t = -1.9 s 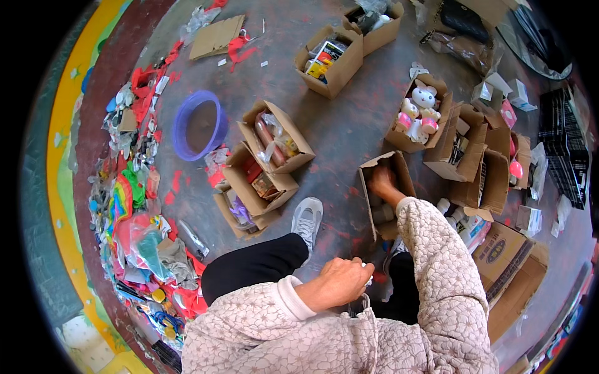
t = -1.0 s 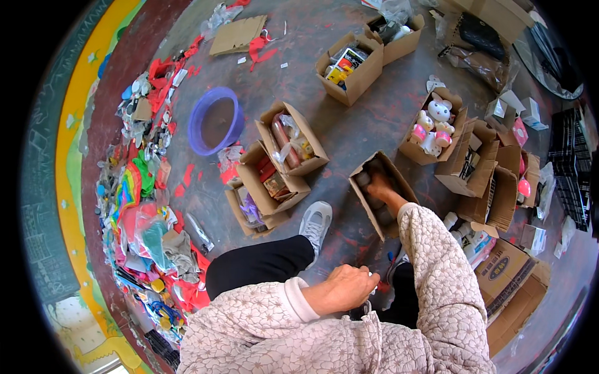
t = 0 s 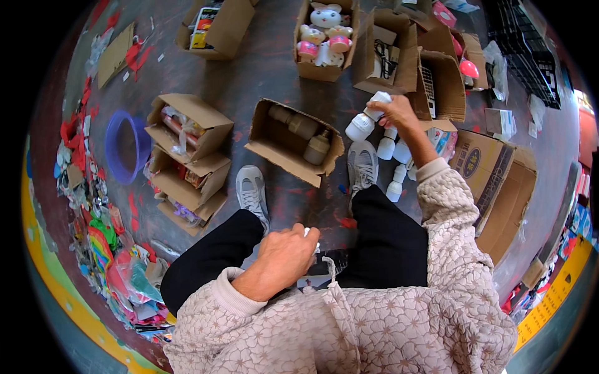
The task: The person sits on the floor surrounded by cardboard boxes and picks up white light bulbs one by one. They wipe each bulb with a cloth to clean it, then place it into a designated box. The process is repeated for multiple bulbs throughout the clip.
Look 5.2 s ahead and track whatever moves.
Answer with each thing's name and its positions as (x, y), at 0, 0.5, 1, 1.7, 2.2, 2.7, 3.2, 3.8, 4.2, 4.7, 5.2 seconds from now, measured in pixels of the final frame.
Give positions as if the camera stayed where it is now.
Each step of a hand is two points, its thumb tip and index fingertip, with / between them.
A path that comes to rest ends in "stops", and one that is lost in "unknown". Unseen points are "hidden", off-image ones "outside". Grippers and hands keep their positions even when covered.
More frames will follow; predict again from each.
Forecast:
white LED light bulb: (317, 148) (317, 148) (317, 148) (317, 148) (320, 147) (315, 148) (257, 168) (187, 371) (166, 343) (117, 286) (137, 270)
pair of white light bulbs: (366, 120) (365, 121) (377, 124) (379, 118) stops
off-white wiping cloth: (312, 237) (310, 237) (311, 237) (278, 254) (279, 249) (282, 247) (315, 245) (258, 268) (256, 267) (211, 252) (216, 262)
left hand: (308, 254)/(308, 239) (306, 252)/(309, 234) (307, 253)/(307, 236) (319, 249)/(314, 242) (315, 245)/(311, 240) (319, 246)/(315, 239) (336, 247)/(315, 215) (220, 326)/(267, 178) (201, 296)/(180, 148) (120, 187)/(170, 132) (128, 184)/(180, 140)
right hand: (370, 106)/(375, 110) (363, 107)/(371, 111) (373, 111)/(385, 103) (329, 141)/(332, 140) (336, 140)/(337, 136) (330, 142)/(331, 137) (335, 131)/(338, 121) (376, 271)/(372, 241) (335, 246)/(321, 214) (201, 276)/(183, 241) (258, 265)/(230, 264)

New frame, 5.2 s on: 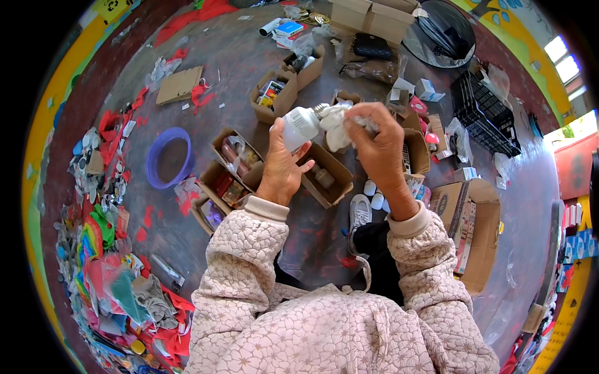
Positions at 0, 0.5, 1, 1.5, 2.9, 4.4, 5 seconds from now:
white LED light bulb: (299, 126) (291, 118) (309, 123) (341, 146) (302, 121) (308, 125) (319, 119)
off-white wiping cloth: (338, 126) (315, 134) (347, 114) (354, 118) (375, 129) (335, 134) (347, 163)
left hand: (280, 119)/(297, 123) (272, 109)/(286, 107) (299, 129)/(293, 120) (300, 126)/(340, 139) (278, 115)/(308, 115) (329, 140)/(309, 119) (291, 120)/(319, 113)
right hand: (350, 126)/(351, 115) (330, 147)/(325, 138) (332, 115)/(329, 109) (367, 135)/(354, 119) (381, 114)/(379, 110) (347, 139)/(346, 136) (340, 133)/(327, 127)

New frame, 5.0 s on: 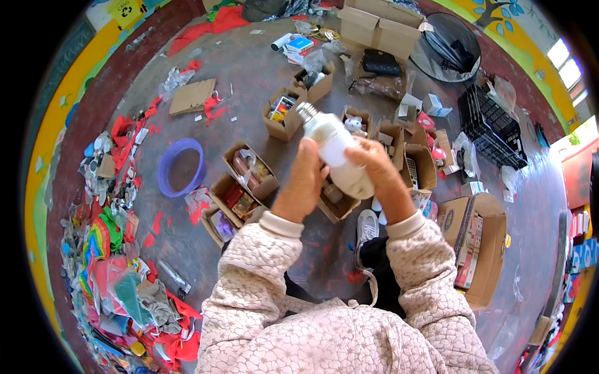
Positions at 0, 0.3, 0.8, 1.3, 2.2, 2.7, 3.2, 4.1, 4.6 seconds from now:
white LED light bulb: (328, 137) (330, 159) (320, 161) (312, 165) (288, 154) (313, 153) (309, 148) (316, 166) (318, 163)
off-white wiping cloth: (354, 180) (369, 184) (366, 147) (350, 160) (338, 162) (337, 179) (335, 150) (340, 140) (368, 131)
left hand: (302, 138)/(328, 131) (298, 129)/(335, 126) (305, 134)/(319, 131) (293, 133)/(309, 143) (262, 135)/(280, 135) (280, 128)/(307, 129) (306, 139)/(303, 130) (292, 142)/(317, 141) (302, 140)/(315, 138)
right hand: (347, 150)/(336, 145) (358, 146)/(335, 157) (380, 119)/(372, 132) (357, 147)/(359, 147) (349, 154)/(351, 153) (336, 153)/(324, 143) (320, 164)/(332, 140) (346, 135)/(345, 132) (377, 125)/(374, 115)

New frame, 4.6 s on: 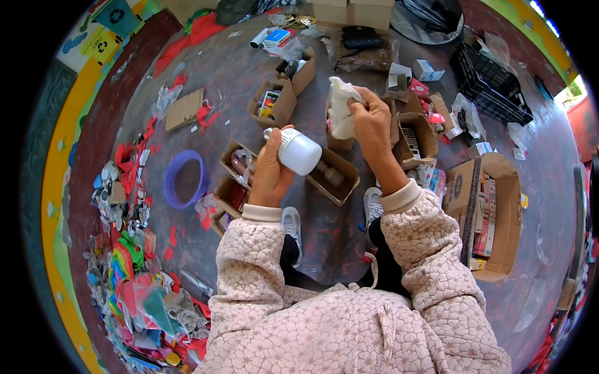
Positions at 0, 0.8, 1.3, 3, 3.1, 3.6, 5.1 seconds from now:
white LED light bulb: (297, 151) (278, 148) (288, 135) (295, 151) (292, 152) (296, 153) (292, 149)
off-white wiping cloth: (342, 108) (305, 176) (309, 165) (336, 138) (331, 137) (316, 140) (296, 136)
left hand: (275, 132)/(290, 127) (242, 131)/(269, 122) (290, 139)/(282, 119) (302, 151)/(299, 134) (292, 143)/(296, 135) (276, 136)/(294, 135) (268, 135)/(301, 128)
right hand: (348, 101)/(345, 91) (292, 145)/(286, 155) (293, 152)/(304, 132) (329, 128)/(326, 124) (326, 122)/(323, 123) (313, 125)/(313, 121) (297, 150)/(302, 140)

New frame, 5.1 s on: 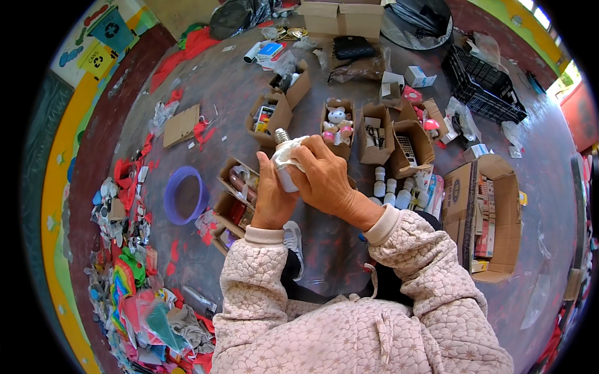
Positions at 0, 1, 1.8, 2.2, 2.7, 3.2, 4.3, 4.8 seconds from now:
white LED light bulb: (288, 165) (292, 166) (296, 163) (306, 170) (298, 162) (282, 159) (305, 181) (297, 158)
off-white wiping cloth: (291, 152) (306, 152) (320, 153) (307, 161) (324, 155) (293, 175) (325, 163) (360, 138)
left hand: (263, 152)/(296, 144) (265, 155)/(293, 145) (269, 154)/(298, 144) (281, 154)/(309, 152) (272, 151)/(297, 143) (259, 151)/(284, 146) (287, 165)/(314, 167) (309, 169)/(283, 142)
right hand: (293, 167)/(297, 156) (305, 148)/(311, 148) (317, 133)/(319, 137) (304, 152)/(311, 149) (317, 133)/(321, 138) (287, 180)/(287, 170) (301, 151)/(302, 143) (362, 100)/(352, 105)

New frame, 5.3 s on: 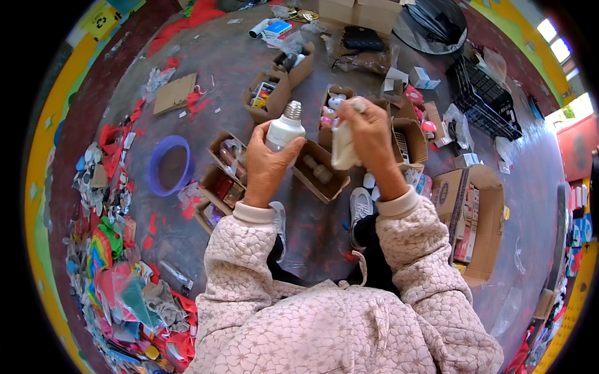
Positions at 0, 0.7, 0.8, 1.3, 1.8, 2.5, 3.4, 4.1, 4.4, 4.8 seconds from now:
white LED light bulb: (285, 132) (300, 131) (300, 136) (298, 139) (293, 133) (301, 135) (304, 152) (319, 152) (304, 134) (319, 138)
off-white wiping cloth: (345, 140) (344, 148) (344, 148) (323, 125) (348, 130) (347, 155) (311, 132) (331, 126) (368, 134) (355, 153)
left hand: (304, 141)/(281, 123) (266, 127)/(295, 118) (268, 128)/(299, 122) (310, 144)/(297, 126) (301, 144)/(281, 118) (313, 156)/(275, 104) (287, 134)/(310, 139) (330, 161)/(310, 131) (310, 150)/(291, 128) (318, 159)/(306, 123)
right hand: (343, 103)/(339, 115) (328, 121)/(325, 112) (326, 124)/(321, 113) (320, 122)/(321, 111) (349, 101)/(355, 94) (333, 108)/(324, 117) (308, 131)/(310, 123) (319, 119)/(326, 124) (380, 87)/(375, 104) (338, 107)/(334, 118)

